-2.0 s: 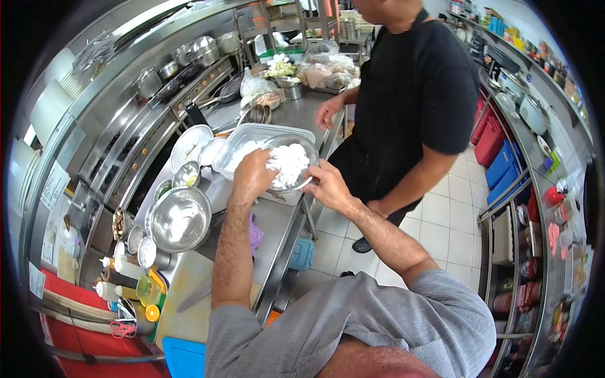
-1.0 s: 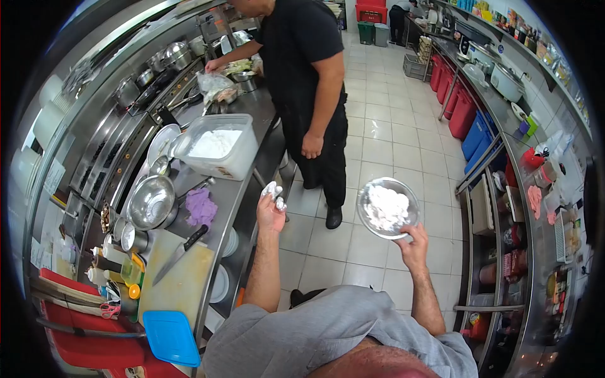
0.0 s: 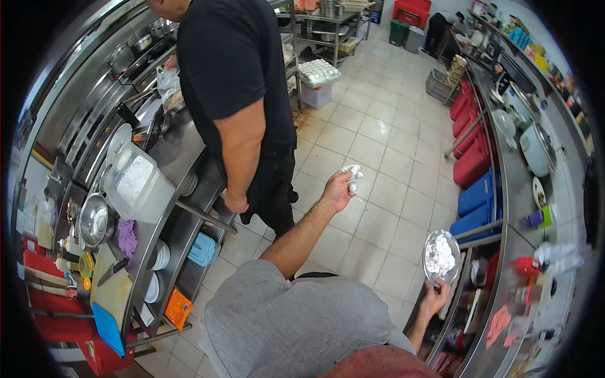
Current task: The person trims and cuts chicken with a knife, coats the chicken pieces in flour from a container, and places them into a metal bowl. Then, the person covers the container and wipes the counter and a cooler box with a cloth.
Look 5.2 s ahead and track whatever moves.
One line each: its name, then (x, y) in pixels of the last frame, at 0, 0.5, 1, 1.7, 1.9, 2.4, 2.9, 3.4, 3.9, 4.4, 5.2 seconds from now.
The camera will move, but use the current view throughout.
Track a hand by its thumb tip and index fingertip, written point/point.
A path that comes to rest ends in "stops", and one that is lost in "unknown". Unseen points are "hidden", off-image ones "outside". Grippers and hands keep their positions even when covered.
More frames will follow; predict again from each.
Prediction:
metal bowl of floured chicken: (441, 257) (466, 157) (450, 107) (440, 60) (432, 51) (429, 44) (413, 23) (389, 6) outside outside hidden
left hand: (349, 171)/(355, 167) (369, 124)/(372, 122) (374, 69)/(376, 68) (382, 48)/(383, 47) (383, 44)/(384, 43) (383, 24)/(384, 24) (371, 31)/(372, 32) (360, 34)/(361, 35) (367, 33)/(368, 34) (392, 29)/(391, 30) (408, 41)/(407, 41)
right hand: (428, 283)/(435, 282) (467, 180)/(472, 176) (451, 119)/(455, 117) (444, 69)/(446, 67) (436, 58)/(438, 57) (430, 49)/(432, 49) (416, 28)/(417, 26) (392, 9)/(393, 9) outside outside outside

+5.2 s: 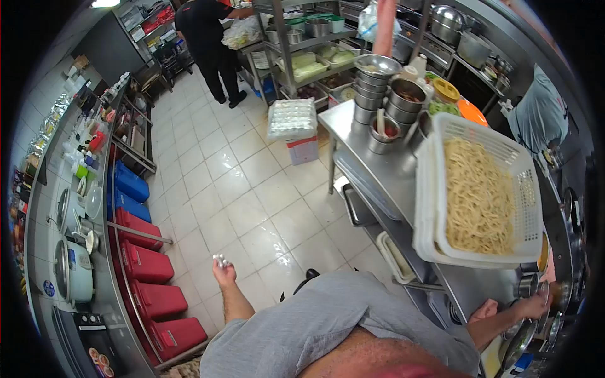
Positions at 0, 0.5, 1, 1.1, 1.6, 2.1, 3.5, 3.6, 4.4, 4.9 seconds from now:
left hand: (213, 257)/(216, 256) (188, 190)/(190, 187) (154, 220)/(156, 218) (153, 215)/(155, 212) (125, 141)/(126, 139) (128, 133)/(129, 132) (141, 83)/(142, 82) (145, 78)/(146, 76) (168, 51)/(169, 51) (182, 40)/(183, 39)
right hand: (544, 291)/(547, 291) (371, 72)/(381, 59) (190, 109)/(191, 106) (179, 116)/(178, 114) (199, 115)/(202, 114) (177, 89)/(178, 89) (176, 57)/(177, 57) (180, 55)/(181, 55) (199, 24)/(202, 27) (206, 21)/(206, 24)

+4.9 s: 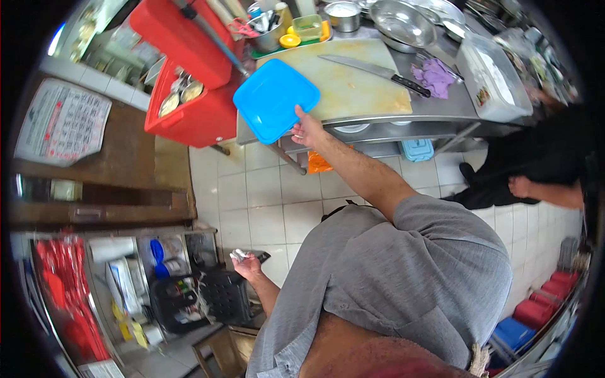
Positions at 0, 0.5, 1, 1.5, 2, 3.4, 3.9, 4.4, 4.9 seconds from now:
blue plastic lid: (276, 100) (263, 97) (271, 104) (366, 77) (513, 83) (504, 73) (514, 103) (476, 191) (405, 210)
clear plastic flour container: (493, 78) (493, 78) (493, 78) (493, 78) (493, 78) (486, 86) (490, 118) (459, 245) (399, 246)
left hand: (231, 258)/(233, 251) (223, 209)/(228, 207) (225, 220)/(229, 218) (233, 203)/(238, 202) (261, 200)/(266, 198) (268, 213)/(273, 212) (269, 207)/(273, 205) (243, 194)/(247, 193) (235, 207)/(239, 206)
right hand: (295, 107)/(294, 117) (290, 101)/(297, 103) (307, 101)/(312, 103) (422, 88)/(433, 82) (534, 121)/(538, 128) (522, 101)/(520, 107) (519, 131)/(517, 133) (496, 230)/(494, 235) (414, 227)/(417, 234)

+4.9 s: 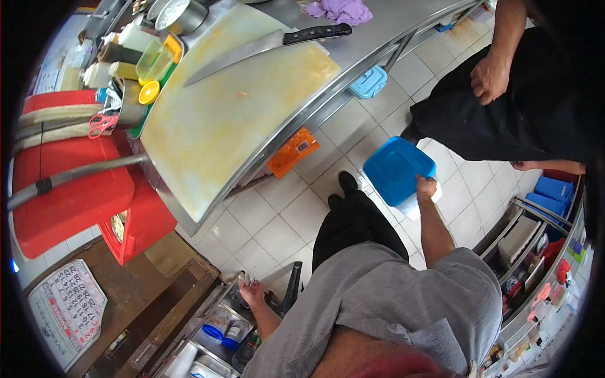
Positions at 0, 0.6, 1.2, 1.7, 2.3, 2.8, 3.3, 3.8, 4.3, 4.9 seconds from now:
blue plastic lid: (399, 170) (337, 114) (333, 112) stops
purple cloth: (340, 9) (340, 9) (340, 9) (340, 9) (340, 9) (340, 9) (340, 9) (340, 9) (340, 9) outside
left hand: (238, 279)/(241, 274) (240, 281)/(241, 279) (225, 250)/(227, 246) (227, 253)/(230, 253) (262, 225)/(266, 229) (261, 232)/(264, 229) (311, 228)/(310, 224) (339, 233)/(340, 229) (336, 232)/(335, 228) (323, 204)/(322, 199)
right hand: (417, 175)/(423, 179) (342, 108)/(348, 114) (356, 134)/(364, 134) (254, 94)/(249, 88) (246, 106)/(244, 104) outside outside outside outside outside

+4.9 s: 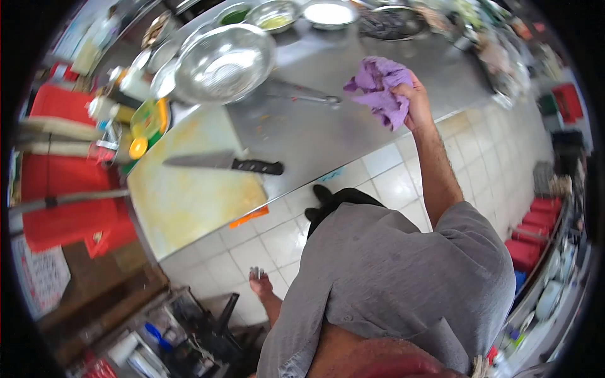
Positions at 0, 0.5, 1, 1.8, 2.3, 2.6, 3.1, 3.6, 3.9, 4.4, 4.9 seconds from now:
purple cloth: (381, 89) (465, 85) (373, 107) (341, 115) (341, 115) (336, 109) (291, 99) (290, 130) (355, 135) (353, 141) (321, 190)
metal tongs: (307, 94) (307, 94) (307, 94) (292, 79) (339, 64) (364, 59) stops
left hand: (249, 272)/(251, 267) (278, 270)/(279, 266) (313, 259)/(313, 255) (323, 274)/(320, 272) (331, 275)/(328, 273) (335, 279)/(332, 277) (341, 290)/(339, 288) (336, 288)/(334, 286) (343, 281)/(342, 280) (348, 287)/(346, 285) (338, 300)/(338, 298)
right hand: (392, 89)/(389, 71) (466, 80)/(465, 76) (381, 123)/(373, 107) (310, 87)/(307, 80) (339, 88)/(334, 63) (320, 98)/(310, 83) (277, 92)/(269, 84) (284, 149)/(268, 139) (354, 153)/(346, 144) (352, 140)/(343, 126) (320, 181)/(304, 181)

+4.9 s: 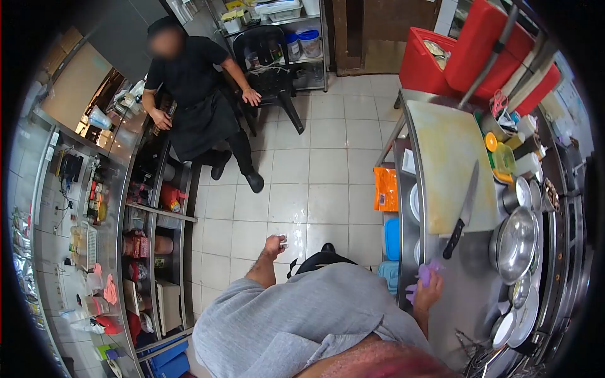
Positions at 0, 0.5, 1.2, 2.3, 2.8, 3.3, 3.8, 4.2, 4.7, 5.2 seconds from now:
purple cloth: (423, 282) (420, 158) (435, 48) (426, 16) (428, 15) (422, 9) outside (416, 3) (446, 15) (487, 40)
red cooler lid: (487, 52) (487, 52) (488, 49) (485, 65) (463, 78) stops
left hand: (283, 237)/(284, 237) (293, 168)/(295, 168) (284, 118)/(287, 121) (389, 26)/(390, 28) (416, 31)/(417, 33) (435, 45)/(434, 44) (464, 58)/(462, 58) (462, 61)/(460, 60) (472, 61)/(471, 61) (500, 69)/(500, 72)
right hand: (422, 281)/(431, 270) (421, 161)/(428, 151) (440, 51)/(451, 53) (430, 13)/(443, 20) (432, 14)/(439, 19) (423, 9)/(426, 12) outside (416, 1)/(417, 3) (447, 14)/(448, 16) (490, 39)/(493, 40)

